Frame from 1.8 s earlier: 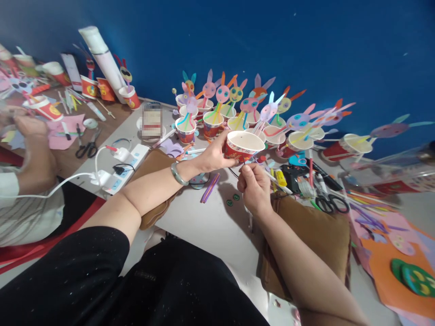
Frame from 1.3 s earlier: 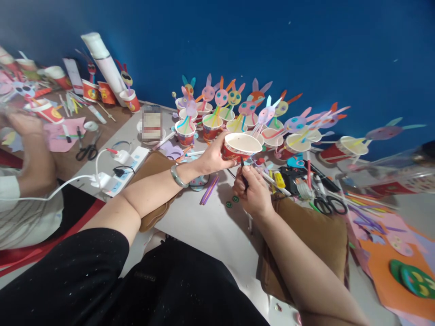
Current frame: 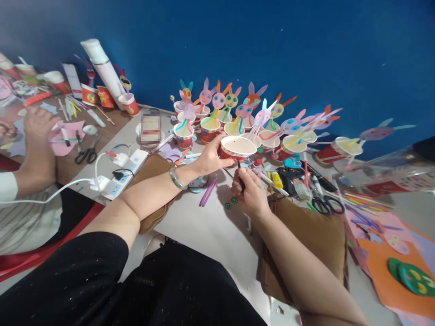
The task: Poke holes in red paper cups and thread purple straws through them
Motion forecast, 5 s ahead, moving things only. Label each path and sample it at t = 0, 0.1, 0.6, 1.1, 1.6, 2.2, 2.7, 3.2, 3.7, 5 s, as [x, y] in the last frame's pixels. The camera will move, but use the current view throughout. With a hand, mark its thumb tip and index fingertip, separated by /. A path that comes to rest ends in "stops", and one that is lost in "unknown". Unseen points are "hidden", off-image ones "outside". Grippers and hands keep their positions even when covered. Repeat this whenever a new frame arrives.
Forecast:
small dark purple thread snips: [241, 175] [241, 174] [240, 175] [240, 176] [240, 176] [240, 176] [241, 176] [241, 174] [240, 168] [241, 165]
left hand: [236, 161]/[234, 140] [236, 161]/[234, 140] [234, 162]/[236, 141] [236, 162]/[236, 139] [239, 166]/[235, 139] [238, 165]/[237, 146] [235, 159]/[233, 154] [231, 159]/[231, 157] stops

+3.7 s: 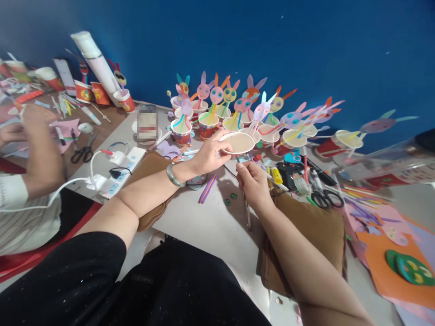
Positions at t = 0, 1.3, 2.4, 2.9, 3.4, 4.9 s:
left hand: [229, 154]/[229, 156] [231, 154]/[228, 155] [238, 158]/[233, 128] [243, 163]/[240, 139] [239, 160]/[234, 137] [237, 158]/[230, 136]
right hand: [236, 161]/[240, 173] [236, 160]/[241, 171] [243, 159]/[241, 170] [245, 159]/[244, 170] [244, 156]/[240, 169] [241, 157]/[244, 168]

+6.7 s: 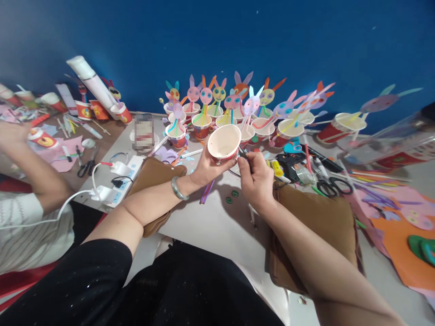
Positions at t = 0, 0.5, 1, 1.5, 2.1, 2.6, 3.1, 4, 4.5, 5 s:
red paper cup: [224, 144] [228, 146] [228, 147] [229, 148] [231, 150] [231, 150] [230, 150] stops
small dark purple thread snips: [243, 157] [247, 156] [250, 156] stops
left hand: [240, 160]/[224, 131] [244, 163]/[235, 143] [243, 164]/[237, 151] [241, 162]/[237, 146] [235, 163]/[236, 151] [233, 161]/[236, 149] [232, 151]/[240, 150] [227, 146]/[234, 155] unknown
right hand: [240, 157]/[243, 163] [243, 156]/[245, 159] [242, 156]/[247, 158] [244, 156]/[247, 159] [245, 156]/[249, 157] [244, 157]/[248, 158] [243, 158]/[246, 158] [244, 158]/[247, 157] [244, 159]/[247, 158] [244, 159]/[250, 156]

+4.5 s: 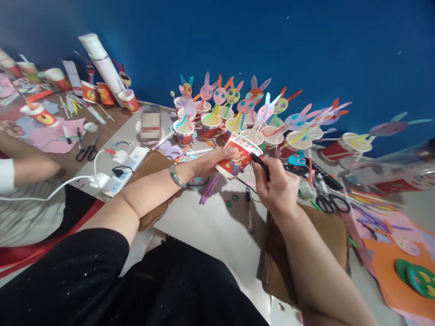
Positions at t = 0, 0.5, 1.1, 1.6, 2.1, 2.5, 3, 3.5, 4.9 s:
red paper cup: [238, 156] [236, 156] [233, 160] [231, 164] [232, 163] [239, 147] [240, 152] [240, 153] [240, 155]
small dark purple thread snips: [260, 163] [260, 163] [260, 167] [257, 172] [258, 171] [261, 157] [257, 160] stops
right hand: [252, 165]/[255, 164] [252, 165]/[258, 163] [252, 170]/[256, 168] [251, 175]/[255, 175] [252, 173]/[258, 176] [258, 164]/[262, 168] [253, 164]/[256, 170] [251, 164]/[254, 171] [256, 165]/[256, 173]

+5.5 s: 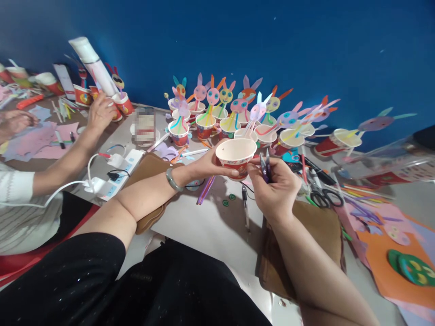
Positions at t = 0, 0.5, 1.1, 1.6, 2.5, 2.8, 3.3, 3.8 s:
red paper cup: [236, 158] [237, 158] [233, 151] [239, 148] [238, 146] [240, 144] [243, 145] [243, 146]
small dark purple thread snips: [265, 167] [264, 169] [280, 171] [257, 162] [247, 167] [244, 168] stops
left hand: [241, 175]/[245, 144] [241, 177]/[243, 146] [234, 158]/[244, 143] [236, 153]/[239, 138] [235, 149]/[231, 149] [232, 147]/[232, 146] [235, 153]/[235, 150] [235, 155]/[235, 152]
right hand: [248, 163]/[252, 165] [246, 162]/[251, 168] [250, 165]/[258, 164] [233, 164]/[247, 151] unknown

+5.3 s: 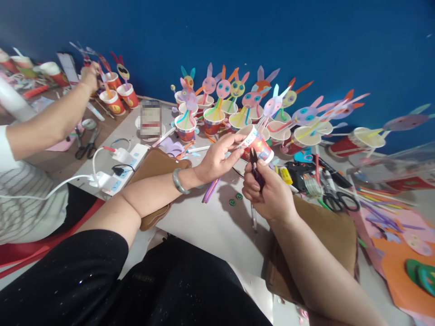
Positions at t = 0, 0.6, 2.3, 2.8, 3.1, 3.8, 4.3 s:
red paper cup: [255, 145] [250, 144] [244, 158] [241, 164] [240, 163] [241, 162] [237, 165]
small dark purple thread snips: [256, 168] [259, 168] [265, 154] [264, 165] [262, 164] stops
left hand: [246, 151]/[249, 141] [246, 151]/[251, 144] [250, 148]/[249, 148] [249, 149]/[245, 153] [249, 148]/[245, 153] [250, 147]/[247, 151] [254, 149]/[244, 154]
right hand: [257, 155]/[247, 169] [258, 152]/[249, 167] [261, 159]/[267, 167] [252, 166]/[261, 168] stops

